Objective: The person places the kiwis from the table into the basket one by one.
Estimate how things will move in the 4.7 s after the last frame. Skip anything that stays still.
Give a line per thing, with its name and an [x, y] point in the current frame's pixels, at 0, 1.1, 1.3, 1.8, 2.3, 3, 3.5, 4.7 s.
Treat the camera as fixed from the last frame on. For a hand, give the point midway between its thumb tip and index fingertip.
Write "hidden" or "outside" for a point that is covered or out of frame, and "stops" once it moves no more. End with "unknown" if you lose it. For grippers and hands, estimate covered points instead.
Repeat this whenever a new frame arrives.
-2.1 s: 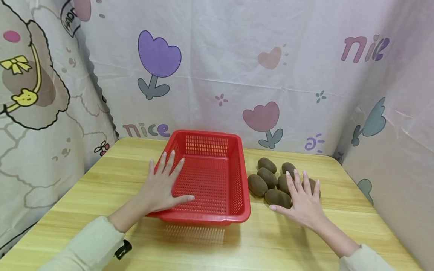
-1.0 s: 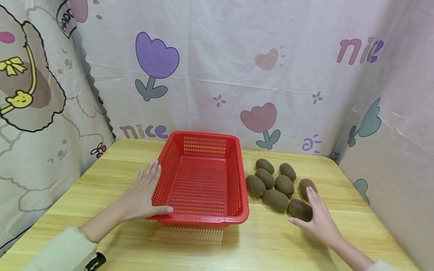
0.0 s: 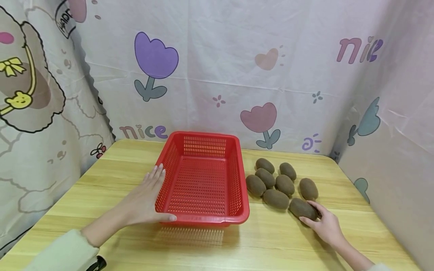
brown kiwi: [302, 210] [289, 180] [280, 174] [243, 172] [211, 190] [214, 205] stops
right hand: [302, 212] [288, 182] [278, 176] [240, 175] [207, 192] [207, 195] [241, 181] [272, 198]

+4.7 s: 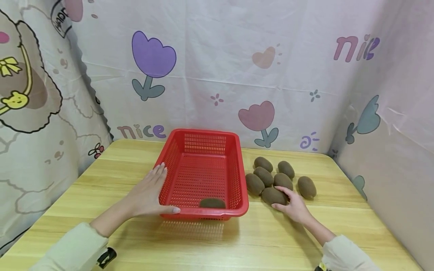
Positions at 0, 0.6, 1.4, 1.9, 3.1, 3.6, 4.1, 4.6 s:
brown kiwi: [273, 196] [277, 192] [261, 169] [233, 163] [205, 191] stops
right hand: [271, 197] [274, 193] [257, 170] [229, 164] [201, 186] [219, 168] [249, 170] [252, 183]

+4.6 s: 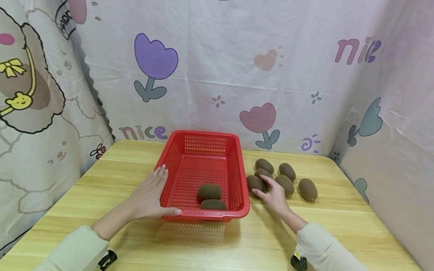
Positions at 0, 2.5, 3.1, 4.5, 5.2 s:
brown kiwi: [256, 184] [253, 160] [228, 161] [219, 181] [219, 181]
right hand: [253, 184] [251, 162] [226, 162] [234, 163] [258, 174]

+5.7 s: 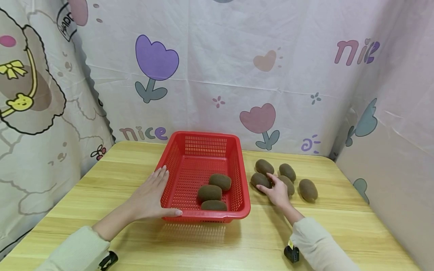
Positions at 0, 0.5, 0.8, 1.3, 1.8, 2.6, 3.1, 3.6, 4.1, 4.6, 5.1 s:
brown kiwi: [260, 181] [261, 180] [261, 181] [260, 178] [259, 172] [247, 157] [233, 155] [228, 159] [218, 162] stops
right hand: [260, 181] [260, 183] [260, 183] [257, 180] [257, 174] [243, 159] [230, 157] [224, 161] [238, 159] [264, 163] [279, 178]

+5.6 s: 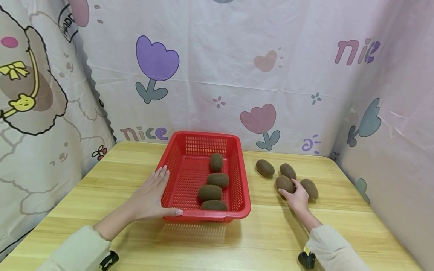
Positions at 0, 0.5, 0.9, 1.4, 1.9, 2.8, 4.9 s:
brown kiwi: [285, 185] [285, 185] [284, 185] [279, 178] [271, 172] [243, 164] [193, 201]
right hand: [285, 186] [285, 187] [284, 186] [279, 178] [271, 173] [240, 166] [239, 161]

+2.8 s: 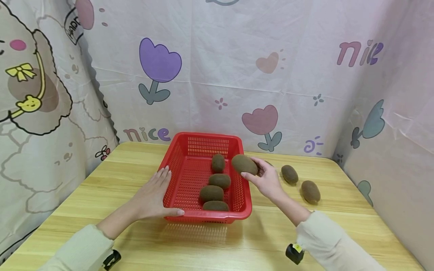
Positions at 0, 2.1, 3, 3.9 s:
brown kiwi: [244, 165] [194, 202] stops
right hand: [242, 166] [240, 162] [261, 165] [265, 170]

